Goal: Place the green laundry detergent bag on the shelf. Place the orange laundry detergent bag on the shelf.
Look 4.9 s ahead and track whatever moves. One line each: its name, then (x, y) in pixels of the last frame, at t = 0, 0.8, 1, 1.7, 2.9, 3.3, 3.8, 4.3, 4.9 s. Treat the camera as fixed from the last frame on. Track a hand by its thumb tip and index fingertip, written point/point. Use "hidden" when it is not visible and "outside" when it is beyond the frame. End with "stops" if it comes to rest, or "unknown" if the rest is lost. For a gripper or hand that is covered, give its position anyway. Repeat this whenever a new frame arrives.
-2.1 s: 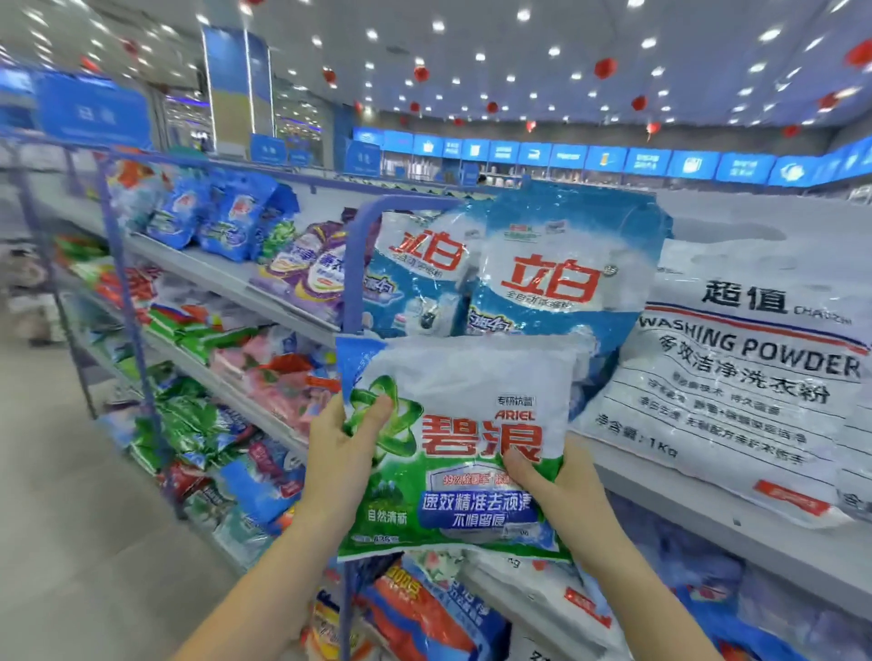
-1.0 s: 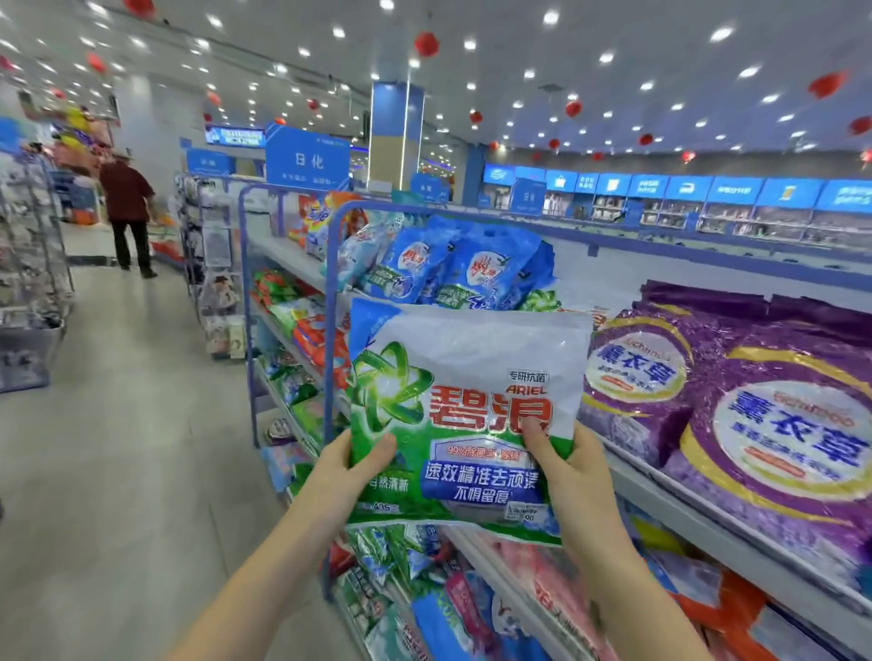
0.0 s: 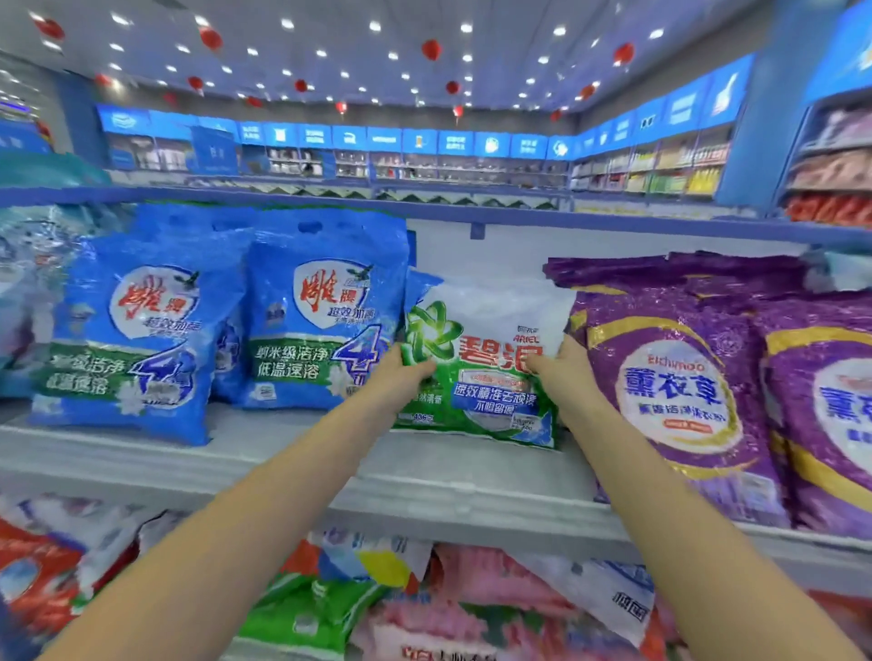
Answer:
orange OMO detergent bag: (361, 559) (361, 559) (361, 559) (308, 538) (309, 568) (405, 555) (418, 640) outside outside
left hand: (435, 358)/(419, 345) (379, 351)/(384, 325) (241, 423)/(253, 420) (159, 596)/(171, 594) (290, 615)/(281, 585) (323, 558)/(304, 551) (297, 618)/(285, 629) outside unknown
right hand: (529, 357)/(527, 338) (509, 343)/(525, 284) (505, 470)/(500, 428) (288, 597)/(317, 522) (366, 568)/(359, 581) (500, 504)/(466, 517) (575, 613)/(524, 525) (240, 489)/(210, 529) outside

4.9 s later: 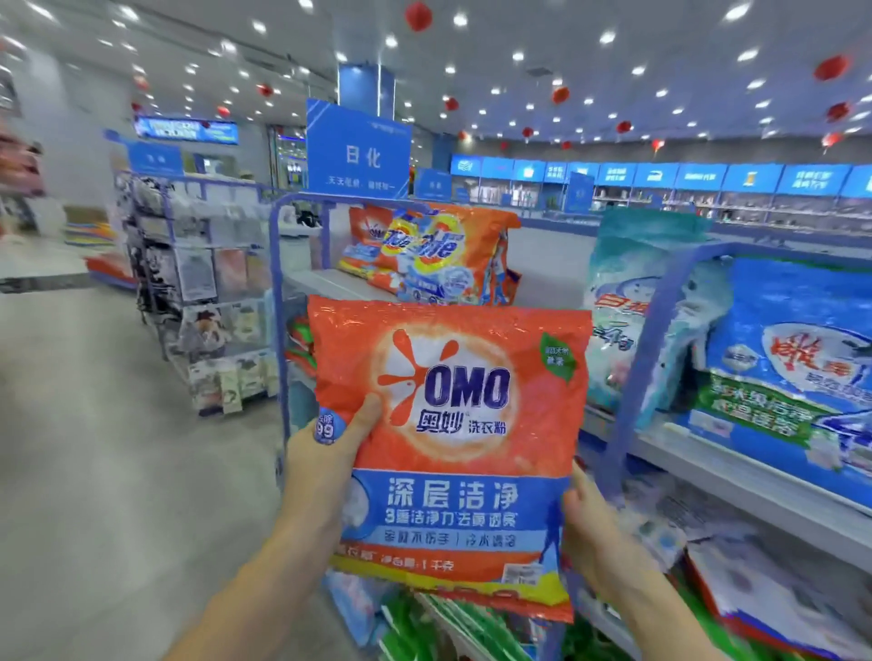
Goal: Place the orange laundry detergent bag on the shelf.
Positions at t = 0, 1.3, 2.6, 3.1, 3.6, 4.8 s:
orange OMO detergent bag: (447, 452) (350, 231) (362, 251) (351, 245) (339, 240) (339, 240)
small orange Tide detergent bag: hidden hidden (391, 240) (391, 240) (409, 248) (375, 272)
left hand: (395, 403)/(381, 406) (314, 230)/(326, 238) (340, 239)/(347, 254) (328, 244)/(329, 237) (347, 266)/(365, 259) (369, 291)/(387, 261)
right hand: (507, 475)/(515, 445) (356, 229)/(359, 240) (372, 250)/(380, 251) (373, 255)/(381, 249) (397, 285)/(411, 251) (363, 271)/(398, 262)

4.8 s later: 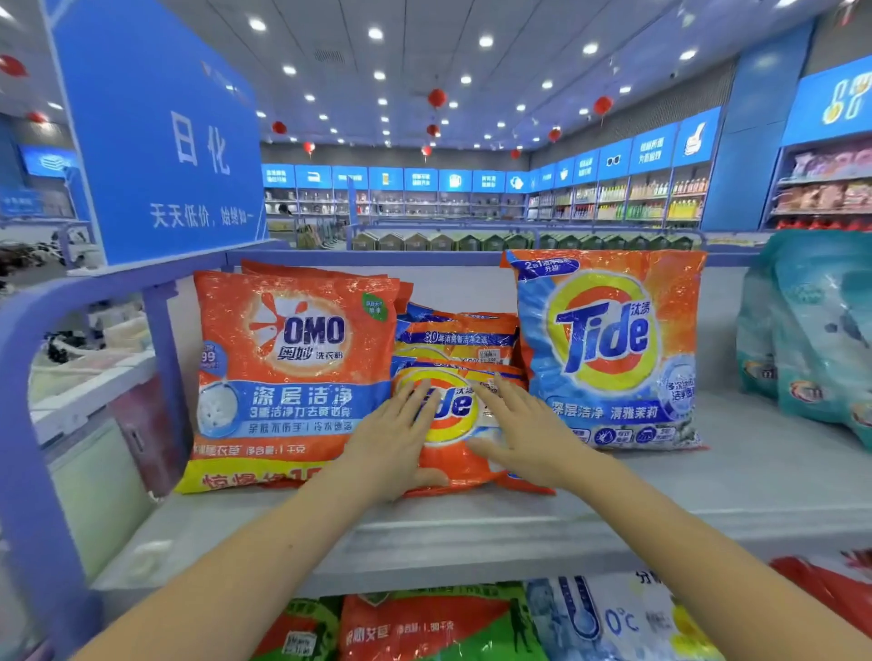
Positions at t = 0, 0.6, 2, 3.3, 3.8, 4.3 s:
left hand: (452, 469)/(443, 384) (434, 457)/(407, 376) outside outside outside outside
right hand: (461, 441)/(471, 379) (503, 463)/(513, 400) unknown

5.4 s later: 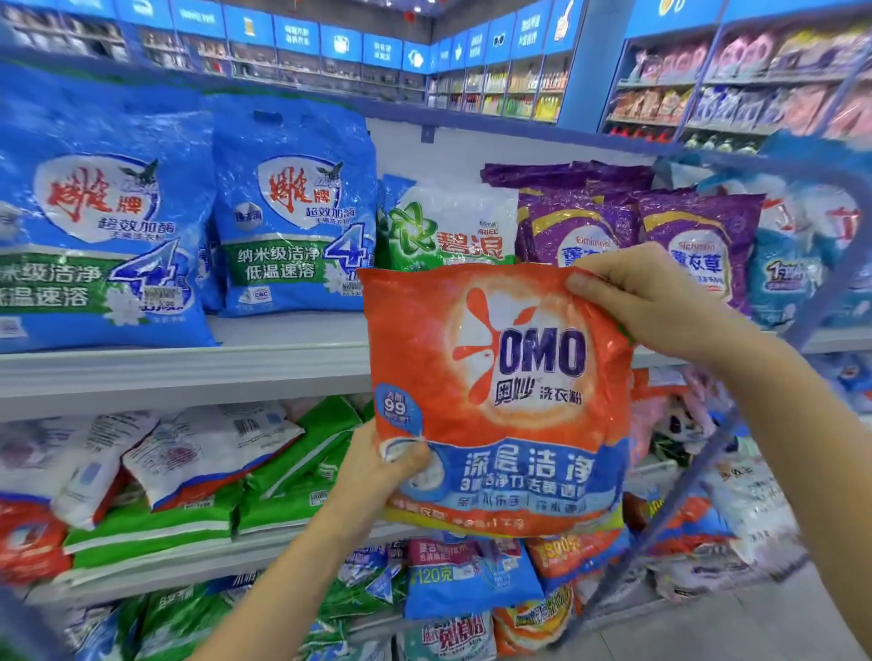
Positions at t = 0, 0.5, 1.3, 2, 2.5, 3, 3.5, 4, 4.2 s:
orange OMO detergent bag: (497, 402) (373, 360) (245, 365) outside hidden hidden hidden hidden hidden
left hand: (454, 466)/(431, 423) (292, 408)/(296, 393) (122, 405)/(165, 397) outside unknown
right hand: (559, 275)/(592, 311) (456, 248)/(475, 227) (372, 126)/(370, 145) (102, 407)/(65, 370) unknown

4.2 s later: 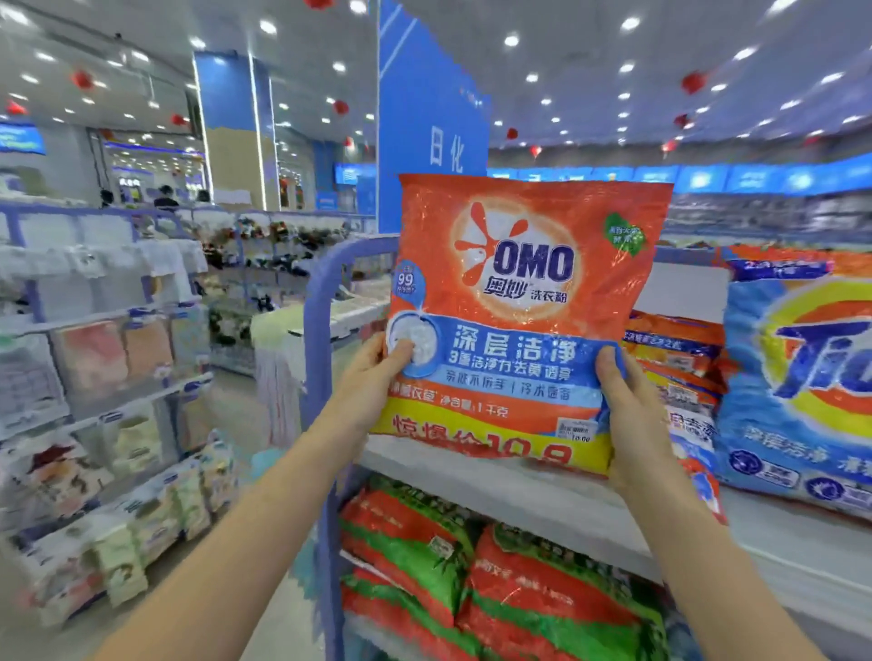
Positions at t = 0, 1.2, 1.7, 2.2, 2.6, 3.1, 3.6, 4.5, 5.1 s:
orange OMO detergent bag: (515, 320) (461, 347) (446, 344) hidden hidden hidden hidden hidden hidden
left hand: (408, 342)/(421, 338) (379, 332)/(401, 352) (420, 408)/(422, 367) outside unknown
right hand: (596, 345)/(582, 343) (541, 342)/(529, 355) outside unknown

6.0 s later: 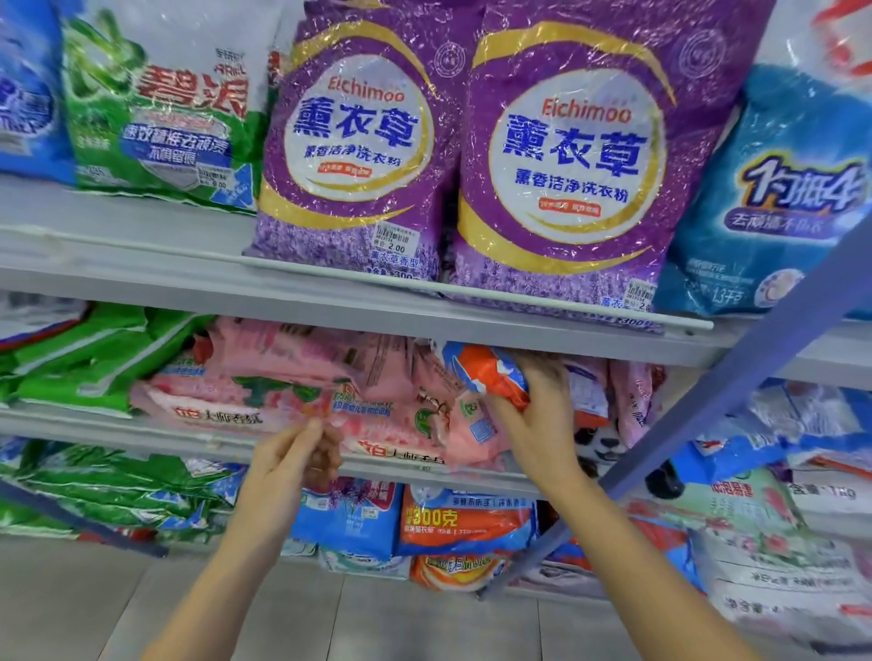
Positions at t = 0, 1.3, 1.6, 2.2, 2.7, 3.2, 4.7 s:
large orange Tide detergent bag: (501, 373) (444, 335) (285, 199) (376, 32) (279, 38) hidden outside
left hand: (318, 422)/(340, 444) (311, 420)/(341, 399) outside/(60, 193) outside outside unknown
right hand: (480, 387)/(488, 356) (774, 381)/(553, 262) (650, 240)/(643, 170) outside outside unknown

